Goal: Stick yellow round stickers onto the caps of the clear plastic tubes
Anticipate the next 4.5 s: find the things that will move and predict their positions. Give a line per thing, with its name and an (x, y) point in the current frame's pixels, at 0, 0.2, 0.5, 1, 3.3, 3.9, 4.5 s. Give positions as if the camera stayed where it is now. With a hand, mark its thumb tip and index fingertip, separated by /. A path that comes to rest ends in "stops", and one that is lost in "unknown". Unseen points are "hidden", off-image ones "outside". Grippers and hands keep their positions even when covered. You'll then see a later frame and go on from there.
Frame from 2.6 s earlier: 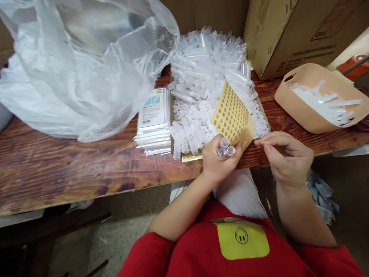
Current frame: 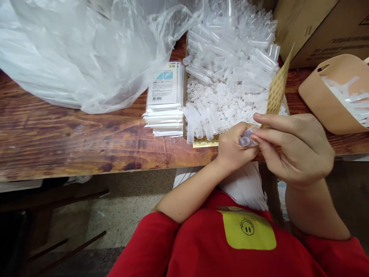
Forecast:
yellow sticker sheet: (278, 91) (283, 93) (277, 94) (312, 87) (309, 108) (309, 114) (313, 128)
bunch of clear plastic tubes: (249, 138) (242, 137) (234, 136) (238, 155) hidden hidden hidden
left hand: (261, 136)/(252, 141) (263, 134)/(249, 140) (267, 134)/(244, 143) (273, 160)/(267, 147) unknown
right hand: (258, 141)/(249, 135) (288, 135)/(297, 130) (304, 116)/(304, 104) (314, 117)/(321, 122) (337, 130)/(329, 132) (336, 139)/outside (315, 140)/(313, 132)

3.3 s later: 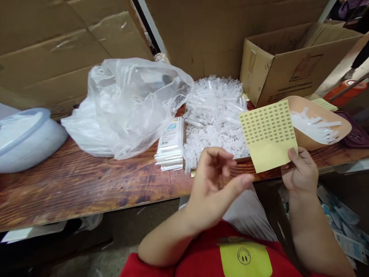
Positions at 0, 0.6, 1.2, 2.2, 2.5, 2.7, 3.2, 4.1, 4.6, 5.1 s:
yellow sticker sheet: (269, 135) (267, 140) (275, 148) (274, 142) (274, 146) (278, 144) (269, 146) (275, 149) (284, 152) (275, 152)
right hand: (290, 150)/(291, 151) (287, 157)/(309, 146) (275, 159)/(268, 154) (291, 149)/(292, 148) (289, 150)/(291, 150) (292, 149)/(294, 149) (292, 158)/(294, 153) (282, 163)/(278, 165) (297, 155)/(296, 155) (291, 151)/(289, 150)

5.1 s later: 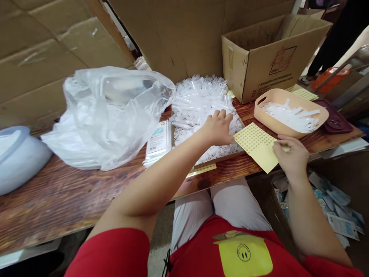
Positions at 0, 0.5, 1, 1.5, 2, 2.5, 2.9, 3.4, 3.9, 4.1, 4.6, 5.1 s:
bunch of clear plastic tubes: hidden hidden hidden (198, 137) (214, 175) (212, 194) (211, 195) (211, 197) (210, 193) (209, 194) (202, 184) (146, 179)
single clear plastic tube: hidden hidden hidden hidden hidden hidden hidden hidden (218, 199) (217, 190) (239, 153) hidden
left hand: (231, 138)/(234, 122) (219, 129)/(223, 116) (207, 121)/(211, 115) (207, 143)/(213, 137) (212, 203)/(231, 188) (202, 226)/(212, 218) (201, 227)/(213, 220) (203, 230)/(208, 222) (205, 224)/(225, 224) (207, 212)/(234, 210) (207, 202)/(222, 195) (157, 175)/(172, 166)
right hand: (275, 143)/(274, 143) (275, 142)/(274, 143) (276, 142)/(274, 143) (283, 139)/(284, 140) (241, 172)/(235, 172) (222, 203)/(205, 205) (222, 211)/(205, 210) (225, 212)/(207, 211) (223, 204)/(218, 211) (225, 187)/(226, 189) (252, 144)/(264, 147) (205, 154)/(204, 159)

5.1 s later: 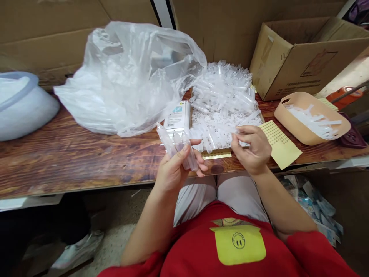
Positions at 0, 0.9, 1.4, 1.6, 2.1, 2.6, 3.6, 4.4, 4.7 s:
yellow sticker sheet: (280, 144) (280, 144) (286, 139) (283, 138) (283, 144) (288, 146) (279, 138) (319, 135) (295, 130)
bunch of clear plastic tubes: (179, 148) (189, 147) (253, 155) (253, 152) (242, 149) (246, 151) hidden (239, 152) (244, 147)
left hand: (193, 145)/(200, 142) (205, 142)/(205, 146) (276, 160)/(262, 160) (279, 152)/(263, 156) (268, 153)/(253, 154) (273, 162)/(259, 158) (256, 149)/(254, 144) (262, 157)/(247, 160) (269, 153)/(256, 153)
right hand: (233, 137)/(235, 141) (226, 157)/(231, 149) (281, 156)/(278, 155) (270, 160)/(268, 159) (275, 170)/(290, 156) (295, 155)/(304, 159) (269, 157)/(274, 150) (296, 150)/(310, 158) (284, 147)/(294, 156)

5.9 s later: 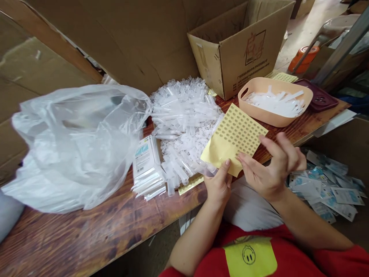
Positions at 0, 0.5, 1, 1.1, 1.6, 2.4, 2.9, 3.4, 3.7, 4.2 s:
yellow sticker sheet: (234, 140) (226, 145) (226, 149) (226, 149) (226, 147) (225, 146) (228, 142) (241, 129) (237, 130) (237, 130)
bunch of clear plastic tubes: (206, 169) (208, 170) (208, 175) (208, 175) (209, 175) (207, 173) (204, 171) (214, 185) (219, 185) (220, 177)
left hand: (232, 159)/(223, 156) (231, 161)/(224, 160) (234, 162)/(228, 167) (234, 162)/(228, 165) (233, 162)/(228, 165) (230, 161)/(226, 165) (227, 157)/(220, 152) (218, 166)/(221, 182) (206, 151)/(218, 179) (202, 153)/(217, 175)
right hand: (241, 159)/(240, 154) (241, 159)/(237, 160) (242, 159)/(241, 164) (242, 158)/(241, 164) (240, 157)/(239, 162) (243, 154)/(242, 157) (255, 151)/(257, 151) (247, 142)/(249, 142) (264, 155)/(265, 152) (234, 206)/(231, 204)

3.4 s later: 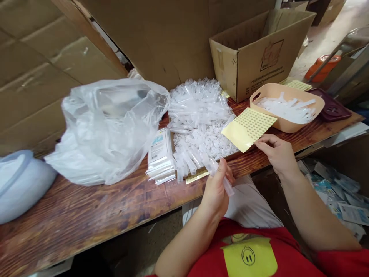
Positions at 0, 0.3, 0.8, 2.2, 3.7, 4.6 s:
bunch of clear plastic tubes: (219, 174) (224, 174) (225, 169) (229, 169) (219, 173) (220, 170)
left hand: (225, 156)/(226, 173) (216, 143)/(223, 169) (210, 145)/(222, 165) (216, 146)/(227, 165) (215, 152)/(228, 161) (245, 162)/(239, 177)
right hand: (253, 141)/(256, 142) (268, 153)/(269, 151) (235, 194)/(232, 192) (237, 186)/(233, 183) (212, 158)/(211, 148) (269, 142)/(287, 140)

